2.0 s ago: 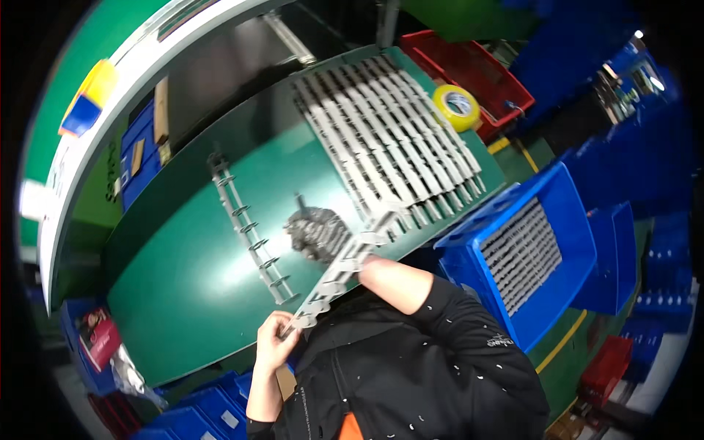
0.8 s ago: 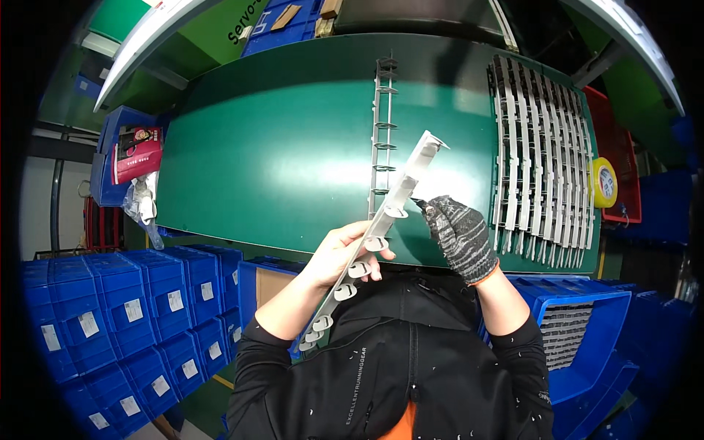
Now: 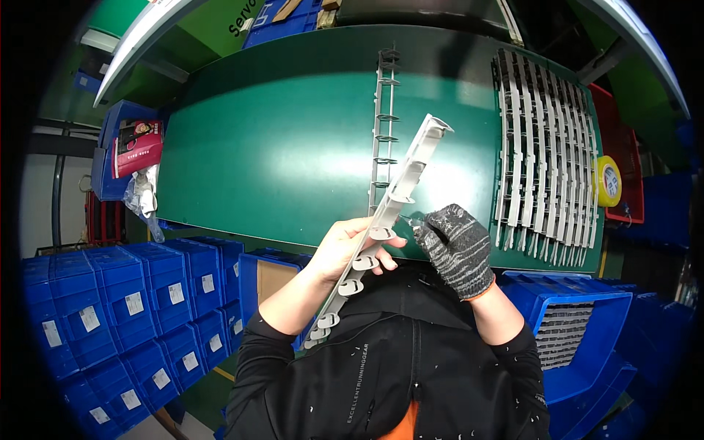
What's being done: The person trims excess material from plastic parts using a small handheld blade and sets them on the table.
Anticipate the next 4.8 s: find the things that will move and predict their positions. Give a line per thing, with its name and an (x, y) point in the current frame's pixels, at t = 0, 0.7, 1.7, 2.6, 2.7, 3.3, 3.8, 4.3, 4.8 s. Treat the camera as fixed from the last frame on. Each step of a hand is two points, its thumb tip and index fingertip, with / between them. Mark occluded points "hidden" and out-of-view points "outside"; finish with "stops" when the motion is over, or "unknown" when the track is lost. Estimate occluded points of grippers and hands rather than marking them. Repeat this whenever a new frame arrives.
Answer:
long gray ribbed plastic part: (380, 225) (392, 230) (421, 195) (436, 194) (424, 190) (423, 173) (451, 168) (467, 171) (418, 156)
small dark trimming blade: (412, 222) (460, 185) (507, 184) (452, 205) (481, 191) (420, 214) (466, 198) (497, 170) (400, 203)
left hand: (375, 230)/(393, 225) (382, 231)/(409, 229) (363, 238)/(378, 234) (381, 237)/(397, 233) (386, 230)/(391, 234) (403, 231)/(397, 225) (412, 225)/(411, 212) (378, 218)/(375, 187) (368, 205)/(374, 214)
right hand: (423, 232)/(427, 225) (461, 192)/(436, 189) (527, 168)/(491, 161) (456, 205)/(448, 208) (479, 197)/(466, 202) (432, 220)/(429, 217) (457, 202)/(456, 206) (481, 170)/(472, 171) (407, 217)/(404, 213)

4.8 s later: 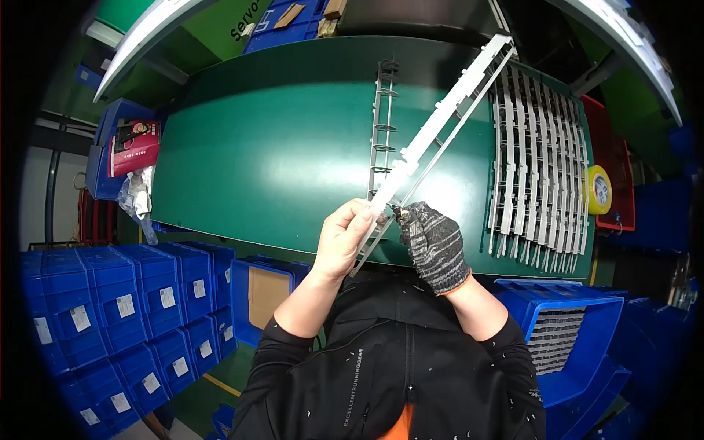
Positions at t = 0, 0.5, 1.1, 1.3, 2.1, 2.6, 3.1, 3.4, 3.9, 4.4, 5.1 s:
long gray ribbed plastic part: (418, 165) (398, 174) (407, 154) (387, 163) (346, 151) (342, 153) (323, 160) (342, 156) stops
long gray ribbed plastic part: (383, 147) (383, 147) (383, 147) (383, 147) (383, 147) (383, 147) (381, 150) (396, 140) (242, 193) (236, 220) (328, 268)
small dark trimming blade: (398, 210) (431, 197) (416, 162) (414, 175) (376, 211) (386, 202) hidden hidden hidden (394, 211) (373, 226)
left hand: (368, 212)/(373, 220) (367, 213)/(368, 221) (379, 228)/(384, 209) (357, 211)/(373, 209) (328, 196)/(360, 199) (324, 196)/(357, 198) (313, 204)/(330, 204) (312, 188)/(315, 181) (153, 122)/(169, 109) (178, 139)/(191, 129) (363, 201)/(367, 211)
right hand: (405, 224)/(402, 220) (433, 204)/(421, 224) (402, 181)/(398, 178) (413, 188)/(407, 187) (382, 220)/(381, 216) (385, 215)/(391, 207) (372, 190)/(386, 177) (413, 201)/(419, 190) (369, 273)/(359, 260) (392, 221)/(388, 227) (378, 240)/(379, 232)

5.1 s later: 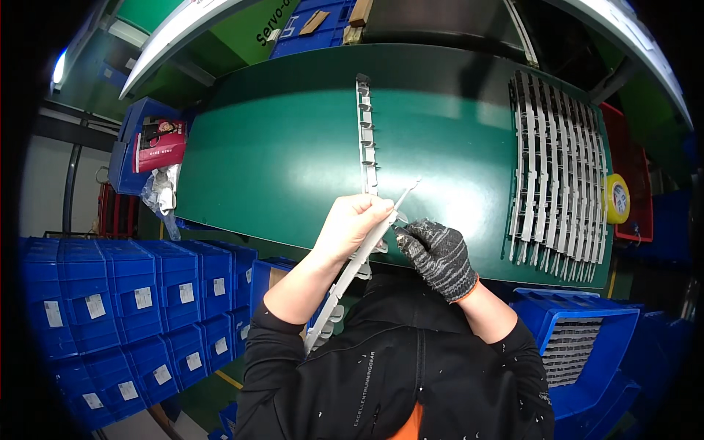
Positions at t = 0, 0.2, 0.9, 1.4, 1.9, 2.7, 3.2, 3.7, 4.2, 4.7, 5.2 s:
long gray ribbed plastic part: (354, 266) (354, 268) (359, 268) (366, 266) (369, 267) (374, 267) (372, 267) (377, 267) (377, 254) (250, 198) (325, 212)
small dark trimming blade: (399, 229) (402, 231) (404, 230) (421, 221) (414, 231) (414, 230) (414, 231) (418, 229) (440, 214) (476, 203) (447, 232)
left hand: (390, 204)/(393, 214) (394, 208)/(396, 220) (395, 205)/(398, 217) (395, 207)/(401, 216) (399, 205)/(404, 216) (401, 207)/(406, 217) (401, 204)/(406, 217) (402, 207)/(407, 218) (406, 219)/(403, 219) (221, 164)/(232, 164) (177, 228)/(200, 251)
right hand: (403, 242)/(404, 235) (407, 245)/(408, 238) (404, 243)/(406, 240) (418, 236)/(418, 239) (405, 244)/(404, 234) (409, 243)/(402, 235) (406, 245)/(400, 240) (410, 240)/(404, 229) (424, 246)/(415, 233) (451, 215)/(446, 220) (457, 183)/(450, 184)

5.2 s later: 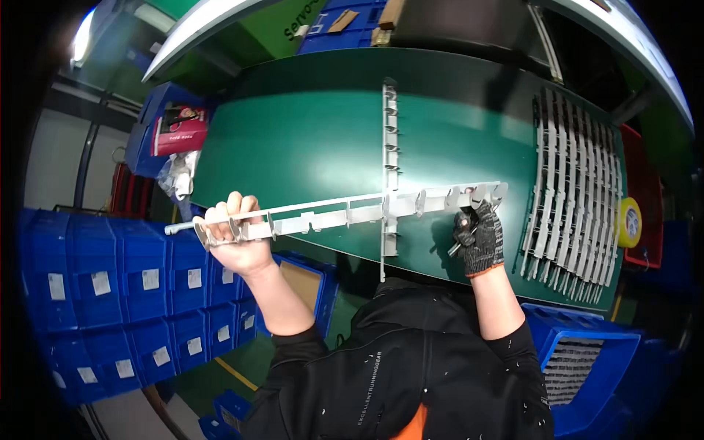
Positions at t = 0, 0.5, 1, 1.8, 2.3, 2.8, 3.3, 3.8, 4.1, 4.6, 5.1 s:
long gray ribbed plastic part: (347, 212) (406, 242) (393, 228) (399, 231) (397, 232) (408, 225) (406, 223) (457, 206) (463, 177) stops
small dark trimming blade: (462, 242) (502, 167) (423, 226) (424, 228) (444, 218) (447, 199) (482, 199) (534, 181) (499, 202) (437, 236) (442, 220)
left hand: (195, 216)/(216, 241) (407, 206)/(429, 230) (401, 193)/(412, 202) (410, 197)/(415, 208) (406, 194)/(414, 212) (418, 208)/(406, 225) (417, 208)/(401, 224) (386, 233)/(394, 227) (372, 231)/(376, 242) (403, 216)/(405, 235) (422, 220)/(425, 231)
right hand: (475, 195)/(469, 195) (473, 172)/(466, 169) (430, 238)/(436, 234) (434, 237)/(439, 234) (446, 233)/(448, 229) (456, 208)/(453, 209) (476, 210)/(465, 220) (533, 178)/(527, 175) (543, 172)/(535, 164) (444, 249)/(440, 244) (449, 236)/(447, 233)

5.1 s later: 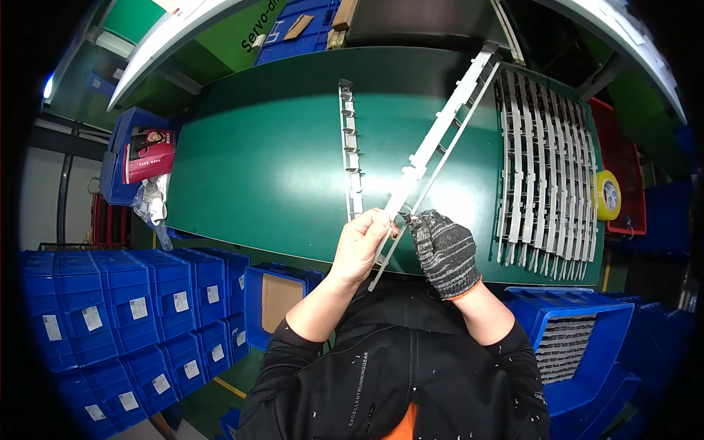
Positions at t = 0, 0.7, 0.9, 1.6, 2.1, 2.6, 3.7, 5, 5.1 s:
long gray ribbed plastic part: (352, 166) (352, 166) (352, 166) (352, 166) (352, 166) (339, 163) (412, 198) (429, 166) (427, 165)
long gray ribbed plastic part: (425, 167) (437, 182) (471, 175) (545, 186) (496, 170) (455, 164) (441, 203) (436, 166) (435, 165)
left hand: (386, 220)/(391, 231) (419, 238)/(415, 215) (424, 183)/(412, 153) (470, 217)/(487, 191) (461, 284)/(468, 271) (346, 202)/(337, 191) (409, 205)/(416, 197) (419, 192)/(406, 179) (426, 181)/(411, 166)
right hand: (416, 233)/(414, 230) (435, 215)/(447, 196) (472, 215)/(479, 196) (529, 243)/(538, 220) (501, 218)/(504, 196) (464, 204)/(471, 186) (442, 234)/(437, 220) (437, 231)/(452, 209) (434, 234)/(448, 211)

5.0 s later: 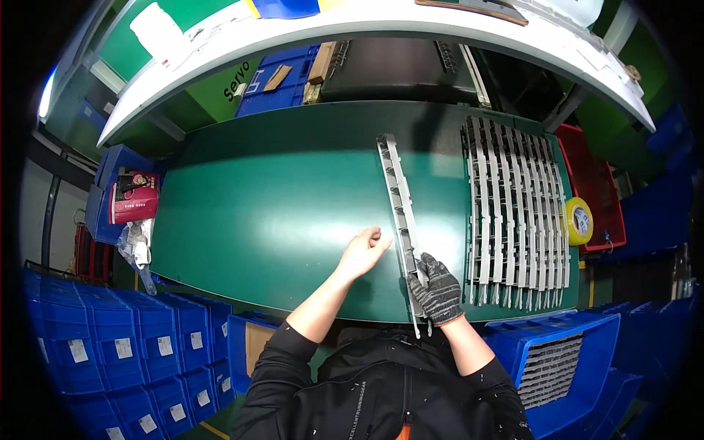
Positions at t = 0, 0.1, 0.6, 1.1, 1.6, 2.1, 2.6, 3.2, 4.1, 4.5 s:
long gray ribbed plastic part: (399, 220) (398, 219) (451, 208) (455, 217) (462, 210) stops
long gray ribbed plastic part: (406, 220) (405, 219) (457, 209) (462, 218) (469, 210) stops
long gray ribbed plastic part: hidden hidden hidden hidden hidden hidden hidden (334, 203) (307, 245) (366, 297)
small dark trimming blade: hidden hidden hidden hidden hidden hidden hidden hidden (415, 274) (423, 243)
left hand: (392, 244)/(380, 231) (399, 233)/(384, 218) (458, 206)/(441, 190) (461, 214)/(446, 202) (442, 147)/(434, 144) (443, 115)/(441, 99) (349, 109)/(343, 101) (342, 284)/(339, 275) (300, 267)/(295, 266) (331, 327)/(333, 319)
right hand: (411, 280)/(424, 257) (408, 282)/(421, 259) (452, 308)/(458, 296) (441, 323)/(443, 315) (449, 333)/(449, 330) (449, 328)/(450, 328) (455, 324)/(456, 324) (441, 317)/(438, 317) (411, 283)/(401, 289) (396, 252)/(393, 259)

